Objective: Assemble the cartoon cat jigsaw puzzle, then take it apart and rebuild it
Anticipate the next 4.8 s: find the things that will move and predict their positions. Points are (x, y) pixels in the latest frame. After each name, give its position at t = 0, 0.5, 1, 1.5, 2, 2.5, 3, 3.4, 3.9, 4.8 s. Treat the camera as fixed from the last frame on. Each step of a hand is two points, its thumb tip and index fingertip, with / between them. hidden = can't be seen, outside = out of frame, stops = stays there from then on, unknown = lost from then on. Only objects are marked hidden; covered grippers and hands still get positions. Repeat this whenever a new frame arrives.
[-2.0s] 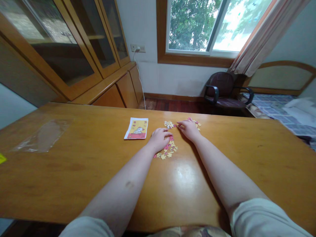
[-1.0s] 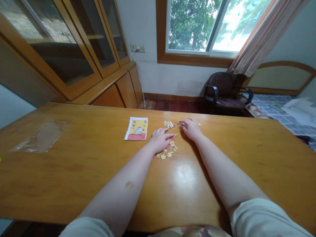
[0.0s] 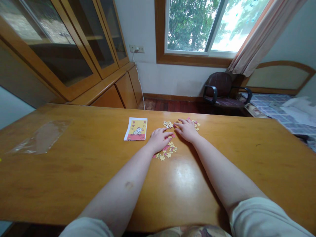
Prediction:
left hand: (169, 138)/(173, 133) (168, 136)/(172, 132) (168, 136)/(171, 132) (167, 137)/(170, 132) (169, 138)/(172, 133) (168, 137)/(171, 136) (167, 136)/(170, 130) (168, 138)/(172, 135) (165, 136)/(168, 129) (163, 135)/(165, 126)
right hand: (175, 128)/(174, 125) (177, 127)/(178, 127) (182, 125)/(179, 125) (176, 130)/(174, 130) (175, 131)/(172, 125) (174, 131)/(173, 128) (172, 136)/(172, 133) (175, 131)/(174, 130) (174, 130)/(178, 131) (170, 135)/(169, 128)

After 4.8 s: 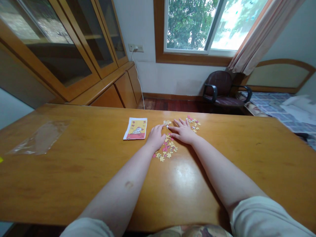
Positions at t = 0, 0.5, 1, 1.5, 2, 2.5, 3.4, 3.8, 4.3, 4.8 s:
left hand: (163, 134)/(164, 126) (163, 134)/(165, 126) (163, 134)/(165, 126) (164, 134)/(165, 126) (166, 136)/(169, 130) (166, 135)/(170, 136) (160, 133)/(162, 127) stops
right hand: (170, 135)/(169, 128) (178, 125)/(177, 126) (171, 131)/(172, 124) (172, 130)/(173, 131) (171, 132)/(169, 122) (174, 129)/(173, 128) (171, 131)/(169, 125) (167, 127)/(167, 123) (179, 121)/(179, 123) (182, 121)/(180, 122)

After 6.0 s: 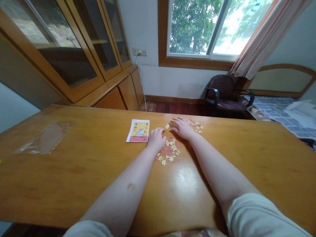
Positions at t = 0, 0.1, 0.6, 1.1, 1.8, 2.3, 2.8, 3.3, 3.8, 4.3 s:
pile of yellow, white and pink puzzle pieces: (196, 126) (196, 126) (196, 126) (196, 126) (191, 127) (180, 126) (178, 128) (181, 130) (172, 127) (170, 126)
left hand: (163, 136)/(165, 131) (163, 136)/(165, 131) (163, 136)/(165, 131) (163, 136)/(165, 130) (172, 140)/(175, 136) (178, 146)/(182, 143) (178, 146)/(182, 144) stops
right hand: (172, 128)/(171, 122) (169, 132)/(165, 125) (176, 124)/(173, 122) (169, 130)/(167, 125) (195, 119)/(199, 115) (174, 129)/(173, 122) (177, 125)/(176, 119) (186, 138)/(190, 123) (172, 133)/(173, 121) (166, 131)/(165, 121)

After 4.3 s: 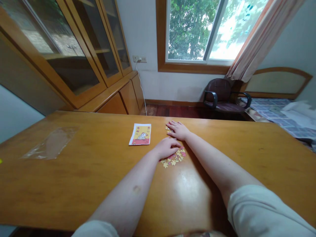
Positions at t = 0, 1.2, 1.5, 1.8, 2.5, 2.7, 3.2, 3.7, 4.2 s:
left hand: (178, 149)/(182, 148) (178, 148)/(181, 148) (174, 148)/(181, 147) (171, 142)/(176, 139) (169, 170)/(164, 144) (175, 165)/(173, 141) (178, 160)/(176, 139) stops
right hand: (167, 134)/(166, 125) (198, 127)/(196, 128) (190, 130)/(188, 132) (194, 128)/(192, 127) (174, 165)/(174, 141) (173, 162)/(172, 142) (176, 155)/(173, 141) (174, 155)/(172, 142) (173, 153)/(172, 141)

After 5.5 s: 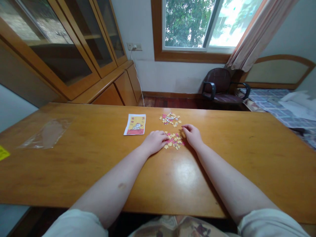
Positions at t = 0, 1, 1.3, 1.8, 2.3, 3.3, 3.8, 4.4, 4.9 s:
left hand: (169, 142)/(169, 141) (168, 142)/(168, 143) (170, 159)/(169, 160) (158, 133)/(156, 136) (159, 147)/(155, 145) (175, 155)/(178, 150) (174, 154)/(176, 152) (171, 146)/(174, 140) (172, 148)/(176, 144)
right hand: (184, 128)/(181, 127) (184, 128)/(182, 127) (183, 129)/(180, 128) (176, 136)/(177, 143) (176, 136)/(180, 144) (184, 133)/(188, 142) (185, 137)/(189, 145) (179, 145)/(181, 150) (186, 133)/(182, 130)

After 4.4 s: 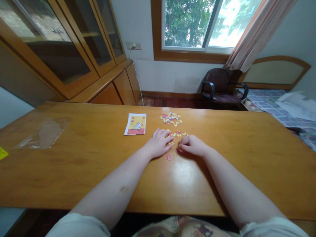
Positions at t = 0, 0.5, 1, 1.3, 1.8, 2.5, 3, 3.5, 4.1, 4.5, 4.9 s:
left hand: (172, 146)/(174, 139) (173, 147)/(177, 144) (158, 133)/(163, 130) (159, 134)/(164, 133) (156, 133)/(159, 128) unknown
right hand: (180, 144)/(182, 150) (186, 132)/(182, 130) (188, 145)/(190, 150) (173, 143)/(171, 134) (175, 143)/(173, 143) (176, 145)/(180, 151) (174, 148)/(170, 146) (177, 144)/(172, 143) (185, 135)/(180, 133) (195, 129)/(190, 129) (192, 127)/(188, 132)

